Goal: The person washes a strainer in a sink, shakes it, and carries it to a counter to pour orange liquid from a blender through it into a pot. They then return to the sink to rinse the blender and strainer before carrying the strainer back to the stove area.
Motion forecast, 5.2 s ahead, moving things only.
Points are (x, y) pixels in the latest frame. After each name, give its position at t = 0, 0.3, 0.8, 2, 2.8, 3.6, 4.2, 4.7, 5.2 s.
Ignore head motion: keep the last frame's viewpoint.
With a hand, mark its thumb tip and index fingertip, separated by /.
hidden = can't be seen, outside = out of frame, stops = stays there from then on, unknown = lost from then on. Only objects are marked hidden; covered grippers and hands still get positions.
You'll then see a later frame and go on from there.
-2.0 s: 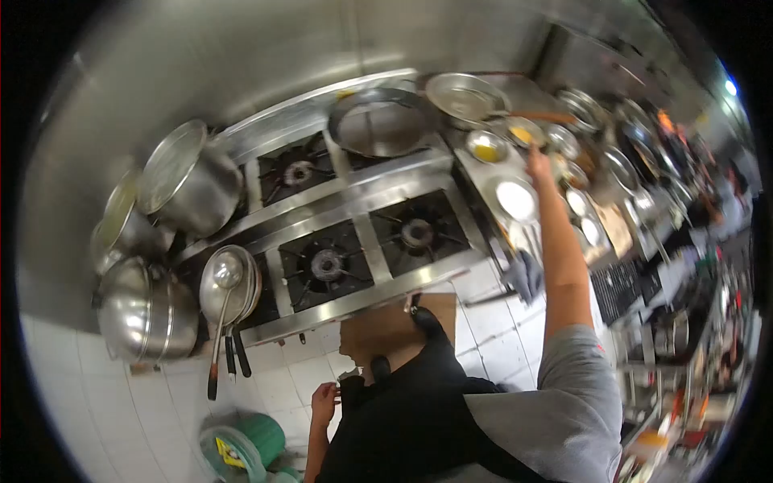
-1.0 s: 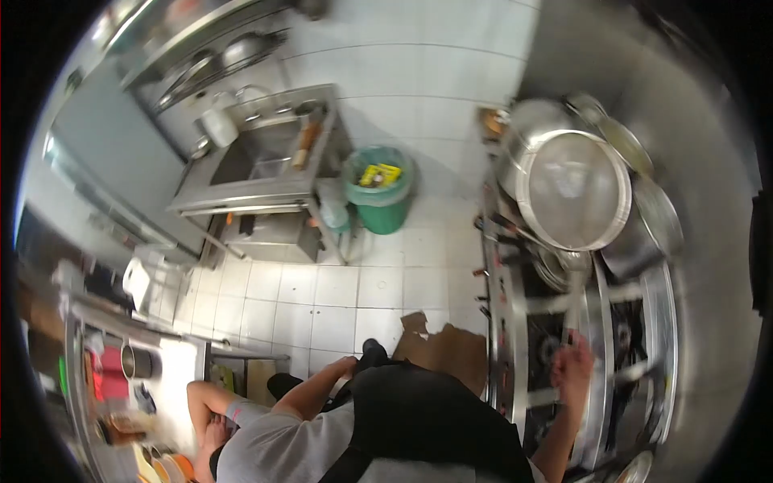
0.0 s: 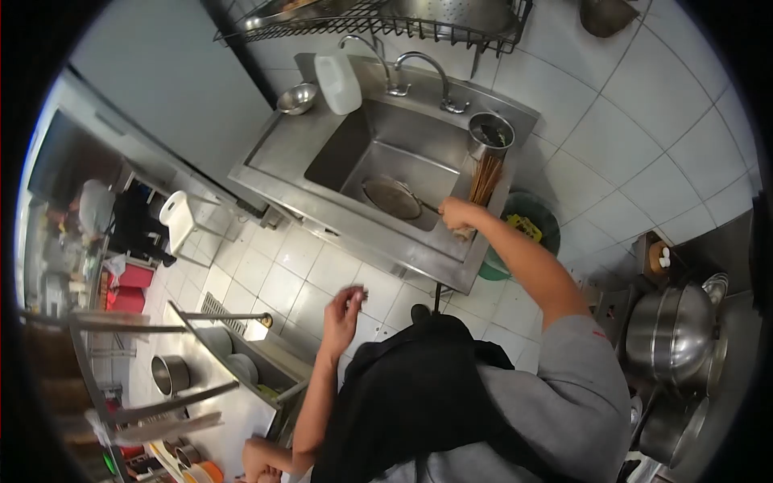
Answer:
long-handled mesh strainer: (391, 198) (388, 160) (397, 137) (363, 130) (378, 109) (385, 118) (384, 112) (388, 109) (374, 126)
gray scouring pad: hidden hidden hidden hidden hidden hidden (378, 126) (392, 113) (409, 105)
left hand: (362, 295)/(364, 290) (448, 130)/(444, 120) (400, 133)/(405, 146) (378, 168)/(390, 175) (347, 168)/(355, 171) (357, 170)/(364, 173) (349, 172)/(357, 177) (348, 166)/(354, 174) (335, 172)/(337, 167)
right hand: (447, 223)/(442, 222) (431, 223)/(427, 222) (420, 206)/(417, 203) (380, 177)/(379, 185) (500, 133)/(504, 138) (489, 129)/(498, 123) (386, 137)/(387, 129) (394, 126)/(399, 118) (415, 121)/(416, 111)

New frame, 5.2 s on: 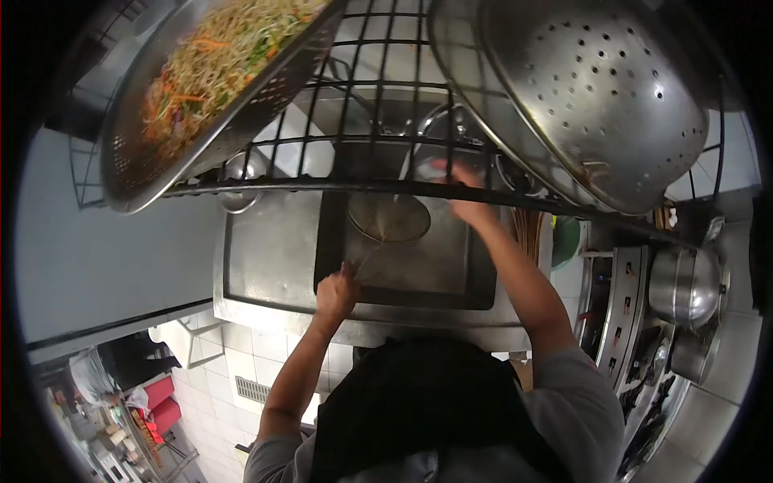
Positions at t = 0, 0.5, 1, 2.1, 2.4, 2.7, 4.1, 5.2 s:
long-handled mesh strainer: (389, 215) (421, 220) (370, 201) (378, 203) (394, 207) (389, 194) (391, 211) (405, 198)
gray scouring pad: (432, 170) (382, 200) (465, 177) (521, 171) stops
left hand: (353, 280)/(350, 270) (357, 279)/(355, 274) (346, 270)/(343, 262) (347, 259)/(345, 248) (350, 267)/(351, 250) (349, 262)/(349, 246) (365, 297)/(378, 301) (378, 264)/(381, 268)
right hand: (440, 184)/(436, 169) (390, 197)/(384, 191) (485, 175)/(486, 166) (396, 162)/(390, 161) (390, 171)/(386, 172) (385, 178)/(382, 182) (394, 206)/(392, 181) (399, 174)/(389, 168)

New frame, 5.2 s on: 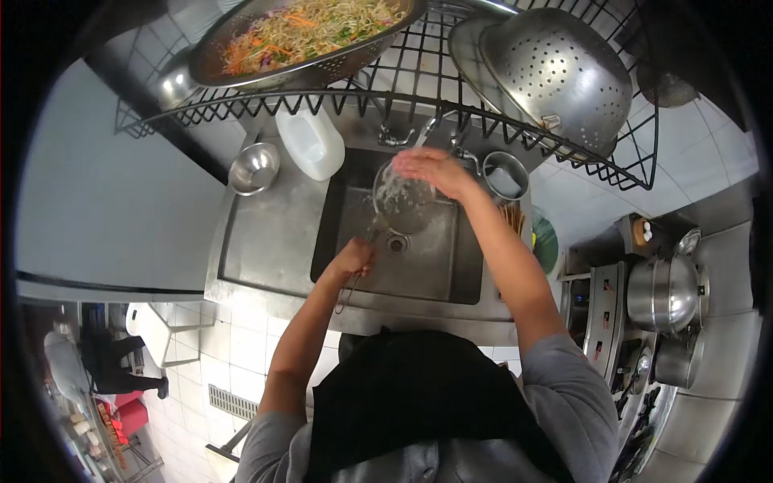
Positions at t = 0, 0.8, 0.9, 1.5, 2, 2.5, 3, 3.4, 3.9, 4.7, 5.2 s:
long-handled mesh strainer: (405, 197) (406, 201) (415, 201) (422, 200) (427, 200) (380, 233) (327, 279) (234, 312) (171, 355) outside outside
left hand: (376, 254)/(377, 260) (369, 260)/(363, 250) (373, 264)/(367, 250) (366, 287)/(362, 291) (401, 260)/(406, 265) (345, 322)/(332, 304) (323, 386)/(306, 369) (258, 404)/(240, 391) (210, 424)/(210, 420) outside/(190, 477) outside
right hand: (407, 165)/(397, 162) (408, 151)/(398, 148) (409, 156)/(398, 153) (417, 147)/(407, 145) (421, 147)/(407, 143) (466, 172)/(467, 172) (452, 146)/(460, 138) (481, 155)/(482, 152) (243, 341)/(242, 336) (184, 466)/(185, 464) outside

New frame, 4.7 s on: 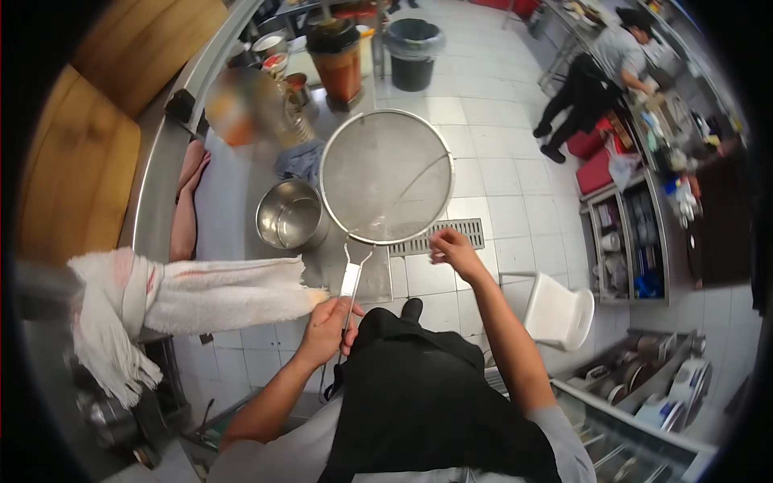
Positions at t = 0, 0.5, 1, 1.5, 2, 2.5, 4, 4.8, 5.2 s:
long-handled mesh strainer: (386, 178) (286, 202) (261, 229) (322, 182) (320, 174) (308, 168) stops
small steel pot: (291, 215) (302, 209) (294, 214) (318, 191) stops
clear blender jar: (339, 72) (339, 72) (339, 72) (339, 72) (339, 72) (338, 67) (340, 75) (382, 42) (401, 43)
black blender lid: (332, 35) (332, 35) (332, 35) (332, 35) (332, 35) (332, 35) (318, 66) (341, 113) (336, 106)
left hand: (346, 297)/(360, 316) (342, 293)/(364, 293) (344, 292)/(362, 282) (389, 238)/(404, 232) (415, 196)/(412, 198) (431, 202)/(424, 202) (307, 62)/(306, 58) (334, 113)/(331, 121) (356, 99)/(342, 110)
right hand: (432, 239)/(433, 241) (322, 207)/(326, 206) (315, 201)/(319, 195) (367, 153)/(365, 156) (378, 16)/(373, 20) (336, 17)/(319, 32) (358, 43)/(365, 49) (405, 18)/(406, 26) (424, 17)/(421, 27)

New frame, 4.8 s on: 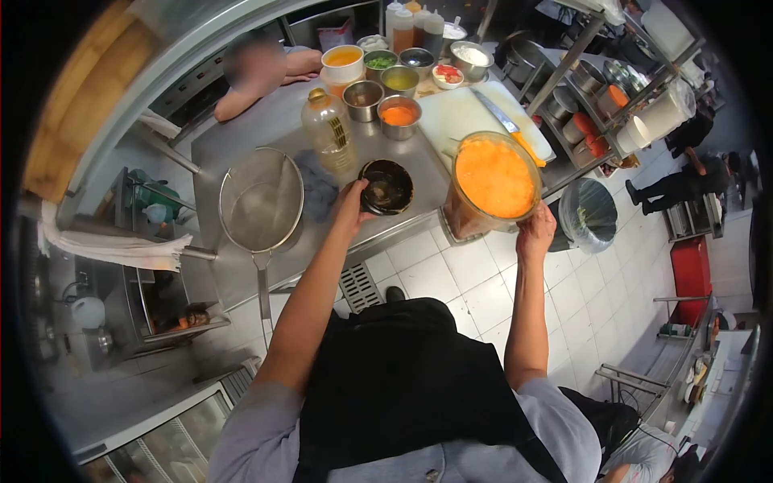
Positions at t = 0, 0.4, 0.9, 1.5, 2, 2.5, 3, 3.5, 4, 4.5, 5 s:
long-handled mesh strainer: (261, 199) (261, 199) (259, 202) (247, 222) (245, 224) (244, 225) (245, 223) (244, 222) (240, 220) stops
clear blender jar: (489, 188) (498, 215) (421, 213) (312, 210) (294, 211) (291, 215) (294, 216) stops
left hand: (364, 182)/(367, 181) (340, 207)/(329, 198) (254, 290)/(274, 289) (239, 312)/(250, 306) (236, 312)/(248, 306) (236, 312)/(247, 306) (236, 310)/(248, 306) (236, 309)/(247, 307) (230, 309)/(241, 307) stops
right hand: (539, 202)/(528, 210) (550, 230)/(535, 233) (474, 221)/(473, 234) (330, 201)/(348, 221) (301, 199)/(321, 215) (293, 197)/(312, 215) (292, 198)/(316, 216) (289, 201)/(315, 220) (285, 202)/(310, 220) (283, 201)/(307, 217) (283, 202)/(308, 214)

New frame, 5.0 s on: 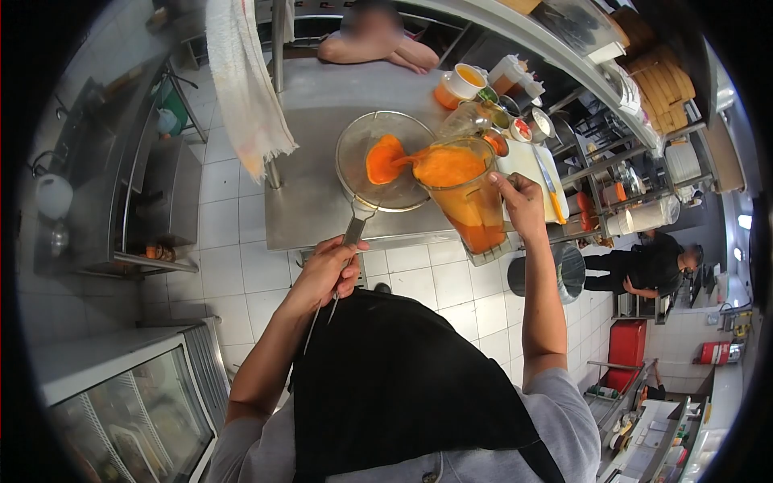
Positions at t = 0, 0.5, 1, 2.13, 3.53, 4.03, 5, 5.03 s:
right hand: (493, 175)/(500, 193) (494, 175)/(505, 195) (497, 175)/(502, 191) (495, 169)/(501, 182) (494, 165)/(503, 180) (495, 161)/(504, 174) (496, 160)/(500, 160) (496, 161)/(500, 161)

